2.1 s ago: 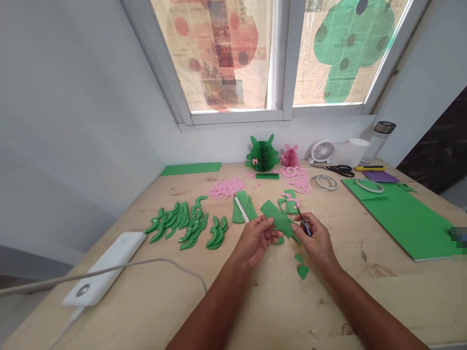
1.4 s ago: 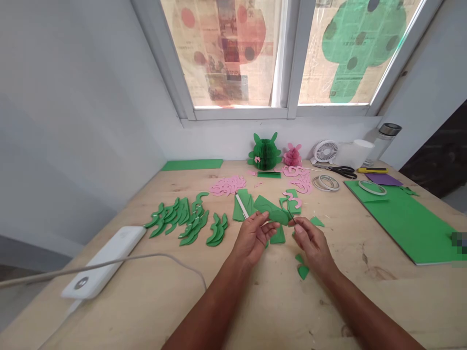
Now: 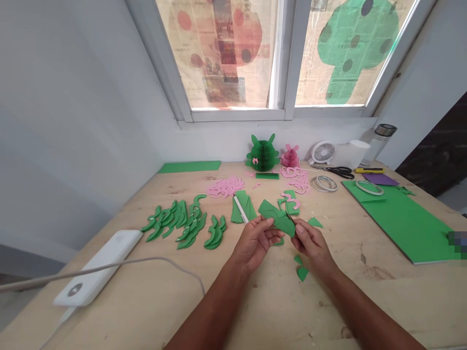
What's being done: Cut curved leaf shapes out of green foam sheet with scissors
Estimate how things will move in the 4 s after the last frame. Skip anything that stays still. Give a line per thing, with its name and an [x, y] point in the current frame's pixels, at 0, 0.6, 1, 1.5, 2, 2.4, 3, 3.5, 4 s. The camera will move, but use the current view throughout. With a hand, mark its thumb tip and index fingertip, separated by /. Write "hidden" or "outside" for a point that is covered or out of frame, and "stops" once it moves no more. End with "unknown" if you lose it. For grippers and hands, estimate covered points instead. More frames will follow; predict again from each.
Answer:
green foam piece: [277, 218] [277, 219] [276, 217] [270, 212] [268, 211] [272, 214] [276, 218] [278, 221] [282, 224]
small dark scissors: [292, 221] [292, 225] [297, 226] [296, 227] [291, 225] [292, 227] [292, 228] [291, 226] [290, 233]
left hand: [277, 222]/[270, 224] [277, 222]/[272, 225] [276, 222]/[267, 224] [268, 214]/[259, 220] [265, 214]/[256, 221] [271, 217]/[264, 222] [276, 220]/[273, 224] [280, 223]/[276, 228] [285, 226]/[281, 233]
right hand: [295, 226]/[288, 233] [293, 230]/[284, 232] [295, 233]/[289, 224] [300, 238]/[291, 231] [294, 231]/[284, 233] [292, 230]/[290, 243] [291, 231]/[282, 233] [293, 232]/[283, 232] [292, 230]/[286, 240]

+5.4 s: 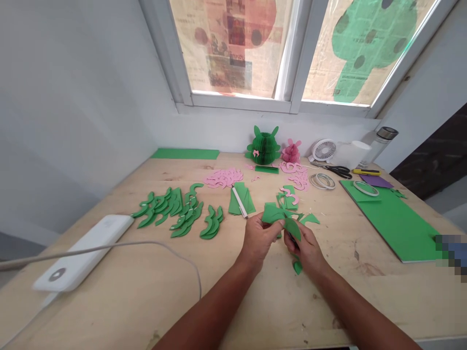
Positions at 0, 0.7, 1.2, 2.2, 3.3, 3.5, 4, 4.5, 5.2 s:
small dark scissors: [290, 234] [290, 236] [290, 236] [291, 236] [290, 235] [290, 234] [290, 235] [288, 225] [286, 220]

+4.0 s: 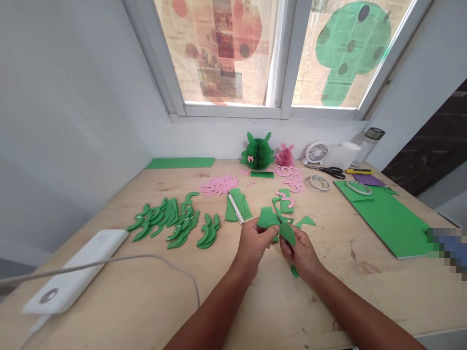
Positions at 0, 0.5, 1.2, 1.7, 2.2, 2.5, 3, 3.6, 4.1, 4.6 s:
small dark scissors: [285, 238] [283, 229] [281, 224] [281, 223] [281, 226] stops
left hand: [280, 228]/[272, 235] [279, 228]/[271, 237] [278, 225]/[275, 229] [279, 224]/[275, 229] [278, 224]/[274, 228] [278, 225]/[274, 227] [277, 225]/[272, 226] [277, 224]/[273, 226] [277, 224]/[273, 226] [276, 222]/[270, 225]

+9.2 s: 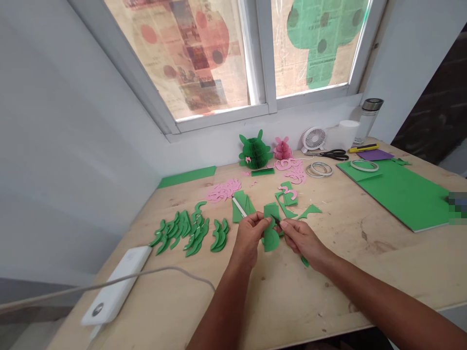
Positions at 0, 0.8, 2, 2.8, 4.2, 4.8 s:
green foam piece: [271, 227] [271, 226] [271, 227] [277, 227] [282, 230] [282, 231]

